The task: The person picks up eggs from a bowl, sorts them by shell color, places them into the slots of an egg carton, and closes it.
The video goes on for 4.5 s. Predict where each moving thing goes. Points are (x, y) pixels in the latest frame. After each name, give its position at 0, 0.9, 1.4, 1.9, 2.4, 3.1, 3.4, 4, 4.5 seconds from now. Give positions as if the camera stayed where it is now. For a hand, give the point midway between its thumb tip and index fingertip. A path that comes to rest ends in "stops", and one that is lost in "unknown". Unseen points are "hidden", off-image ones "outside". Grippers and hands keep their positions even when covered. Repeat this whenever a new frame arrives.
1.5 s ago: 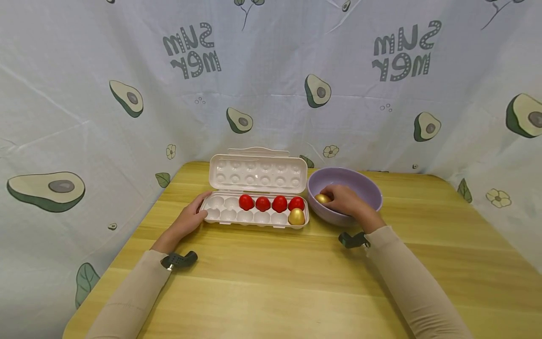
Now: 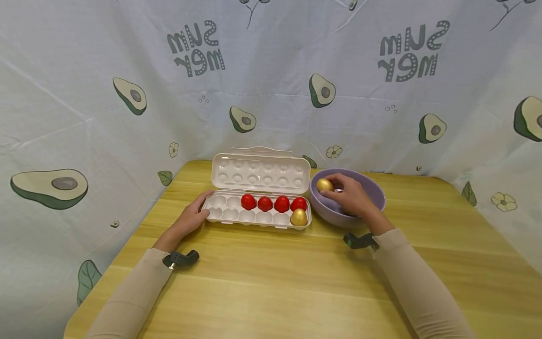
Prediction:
golden egg: (325, 186) (312, 186) (301, 190) (293, 196) (288, 202) (285, 209) (285, 210) (281, 215) (281, 215)
right hand: (334, 188) (320, 187) (310, 191) (302, 198) (296, 204) (293, 211) stops

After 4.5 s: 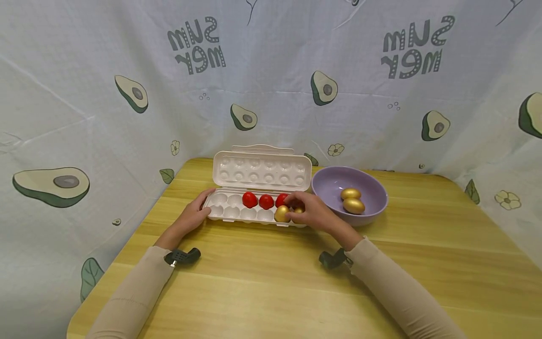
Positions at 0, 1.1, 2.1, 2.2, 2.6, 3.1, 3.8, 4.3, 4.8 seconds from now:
right hand: (295, 212) (335, 195) (362, 195) (362, 196) (361, 200) (360, 205) (360, 209) (358, 208) (355, 199)

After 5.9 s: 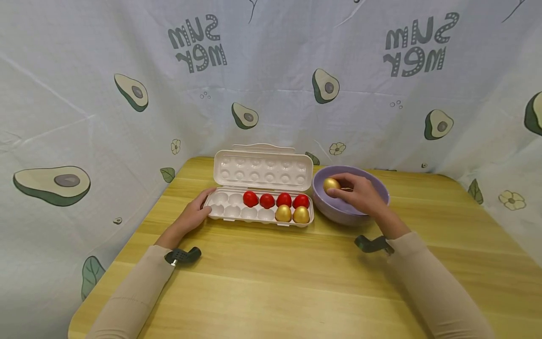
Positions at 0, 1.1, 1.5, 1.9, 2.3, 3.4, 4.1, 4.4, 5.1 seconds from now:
golden egg: (332, 186) (297, 186) (282, 188) (272, 195) (267, 199) (266, 212) stops
right hand: (341, 187) (305, 186) (290, 188) (280, 195) (274, 201) (276, 207) (277, 204) (281, 201) (324, 182)

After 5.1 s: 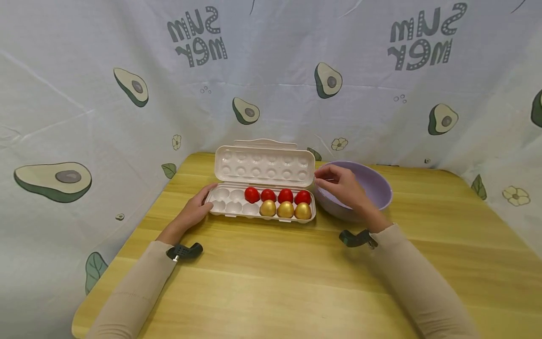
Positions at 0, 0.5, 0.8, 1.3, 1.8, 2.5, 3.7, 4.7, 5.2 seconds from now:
golden egg: (353, 190) (353, 190) (353, 190) (352, 191) (350, 189) (347, 195) (348, 188) (327, 163) (290, 167)
right hand: (327, 179) (355, 178) (360, 178) (360, 183) (359, 186) (355, 193) (355, 188) (336, 162) (298, 167)

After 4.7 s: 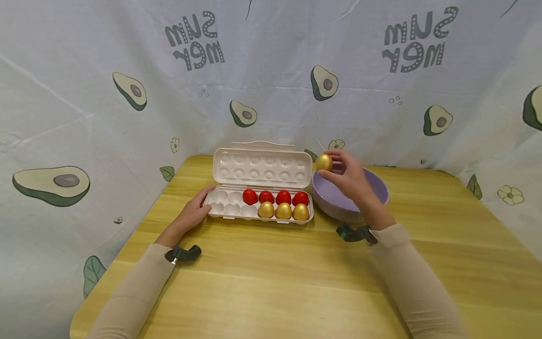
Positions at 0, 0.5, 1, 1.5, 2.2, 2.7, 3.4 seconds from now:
golden egg: (324, 164) (287, 168) (261, 179) (257, 192) (251, 200) (249, 205) (248, 209)
right hand: (333, 163) (295, 168) (268, 178) (263, 190) (258, 201) (256, 207) (258, 208)

